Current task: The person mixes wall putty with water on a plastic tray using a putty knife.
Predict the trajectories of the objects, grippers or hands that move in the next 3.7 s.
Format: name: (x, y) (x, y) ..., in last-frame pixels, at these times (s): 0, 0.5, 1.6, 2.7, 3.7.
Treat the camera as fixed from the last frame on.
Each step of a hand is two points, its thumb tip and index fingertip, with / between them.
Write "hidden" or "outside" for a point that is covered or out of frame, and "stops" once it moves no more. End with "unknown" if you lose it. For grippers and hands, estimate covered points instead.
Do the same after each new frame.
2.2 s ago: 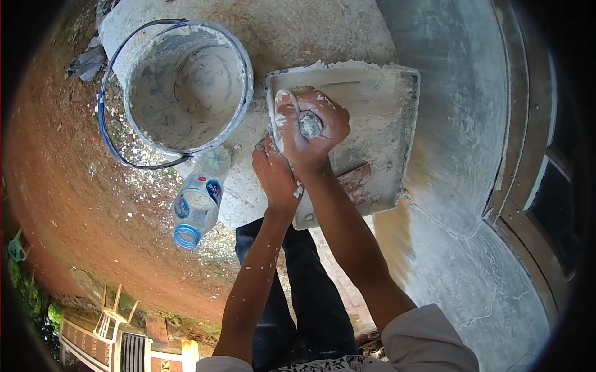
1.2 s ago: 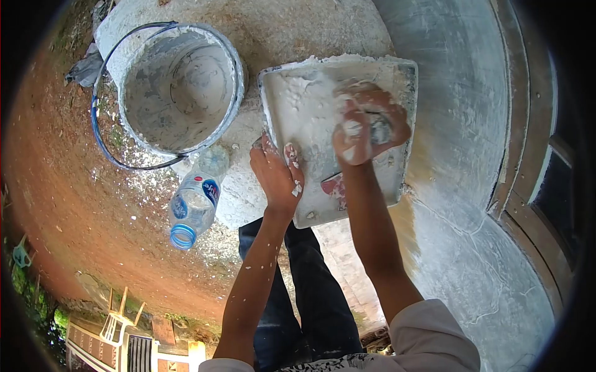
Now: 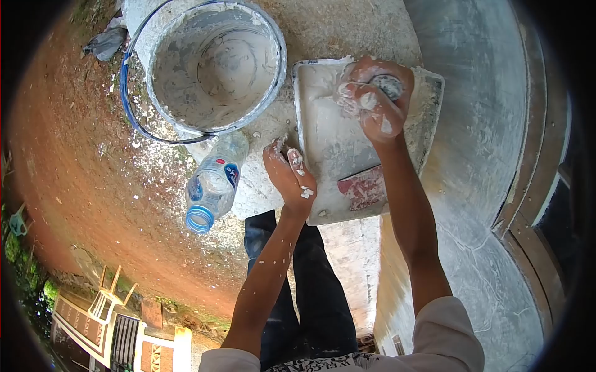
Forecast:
putty-coated putty knife: (372, 89) (364, 101) (401, 99) (423, 126) hidden
red flat plastic scraper: (362, 187) (362, 187) (362, 187) (362, 365) (48, 272)
rectangular plastic tray: (363, 141) (363, 141) (379, 135) stops
left hand: (294, 151)/(284, 139) (298, 154)/(288, 143) (321, 170)/(306, 158) (327, 338)/(329, 338) (51, 227)/(46, 220)
right hand: (340, 87)/(349, 82) (350, 89)/(377, 91) (426, 94)/(433, 93) (389, 302)/(362, 291) (95, 262)/(91, 244)

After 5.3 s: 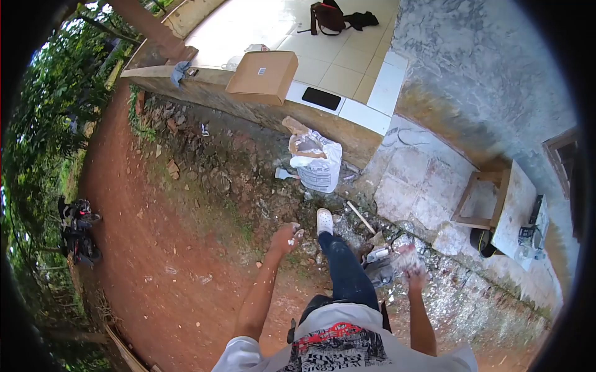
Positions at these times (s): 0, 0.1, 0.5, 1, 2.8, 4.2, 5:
red flat plastic scraper: (404, 256) (381, 215) (307, 144) hidden (303, 149) (311, 148) (313, 138)
left hand: (296, 232)/(296, 223) (299, 202)/(296, 192) (304, 163)/(303, 151) (297, 154)/(299, 150) (288, 145)/(286, 138) (294, 152)/(291, 144) (286, 145)/(283, 142)
right hand: (411, 268)/(416, 264) (388, 220)/(390, 218) (317, 144)/(314, 141) (311, 142)/(313, 141) (313, 153)/(315, 153) (316, 146)/(321, 142) (321, 136)/(320, 133)

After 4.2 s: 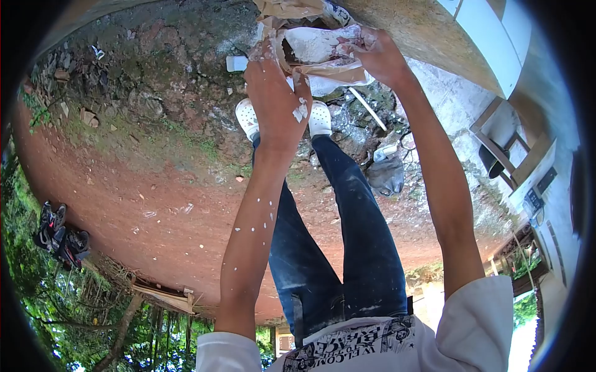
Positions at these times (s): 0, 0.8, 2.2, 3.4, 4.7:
red flat plastic scraper: (321, 45) (340, 32) (439, 315) (542, 239) (550, 199)
left hand: (294, 83)/(279, 61) (278, 91)/(258, 73) (459, 317)/(458, 311) (524, 248)/(521, 241) (511, 268)/(509, 263)
right hand: (342, 47)/(347, 32) (369, 34)/(361, 20) (440, 322)/(443, 319) (541, 246)/(542, 243) (552, 203)/(552, 201)

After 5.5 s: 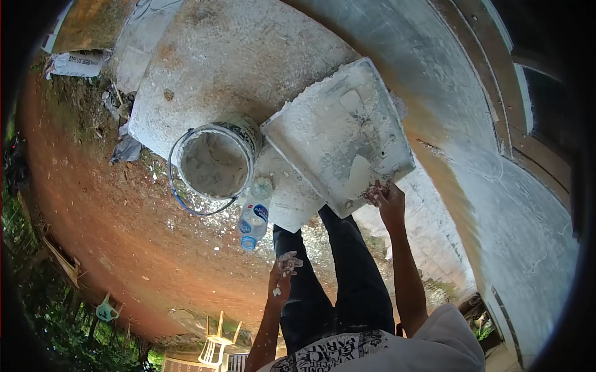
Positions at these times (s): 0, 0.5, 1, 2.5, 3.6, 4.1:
putty-coated putty knife: (364, 126) (364, 126) (363, 134) (343, 131) (353, 130) (340, 125)
red flat plastic scraper: (364, 181) (344, 186) stops
left hand: (290, 263)/(292, 253) (314, 193)/(307, 181) (298, 169)/(289, 162) (295, 165)/(293, 163) stops
right hand: (375, 192)/(372, 181) (379, 160)/(390, 145) (365, 160)/(379, 137) (342, 154)/(349, 137) (343, 155)/(352, 141) (336, 149)/(343, 135)

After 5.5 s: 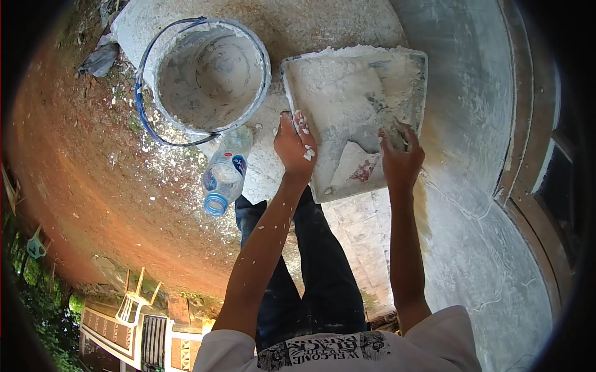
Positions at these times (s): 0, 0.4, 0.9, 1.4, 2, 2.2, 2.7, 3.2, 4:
putty-coated putty knife: (384, 113) (358, 116) (338, 120) (354, 111) (379, 100) (331, 110) (366, 80) (390, 72) (396, 72)
right hand: (372, 132)/(384, 123) (361, 142)/(374, 129) (346, 141)/(358, 129) (353, 131)/(365, 118) (371, 117)/(384, 112) (340, 125)/(352, 115) (366, 74)/(382, 60) (412, 71)/(437, 76) (424, 74)/(428, 68)

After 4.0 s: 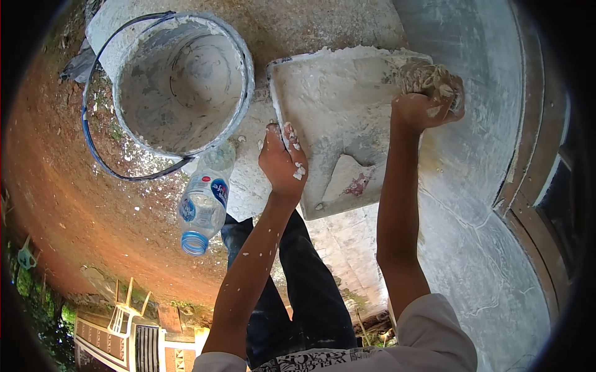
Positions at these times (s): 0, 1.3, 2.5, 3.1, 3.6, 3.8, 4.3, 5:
putty-coated putty knife: (402, 78) (384, 88) (370, 87) (380, 83) (389, 80) (391, 79) (359, 119) (342, 94)
right hand: (433, 82)/(438, 76) (375, 76)/(387, 69) (352, 83)/(350, 70) (359, 67)/(375, 62) (408, 78)/(419, 75) (414, 73)/(424, 72) (318, 108)/(329, 95) (320, 88)/(329, 72)

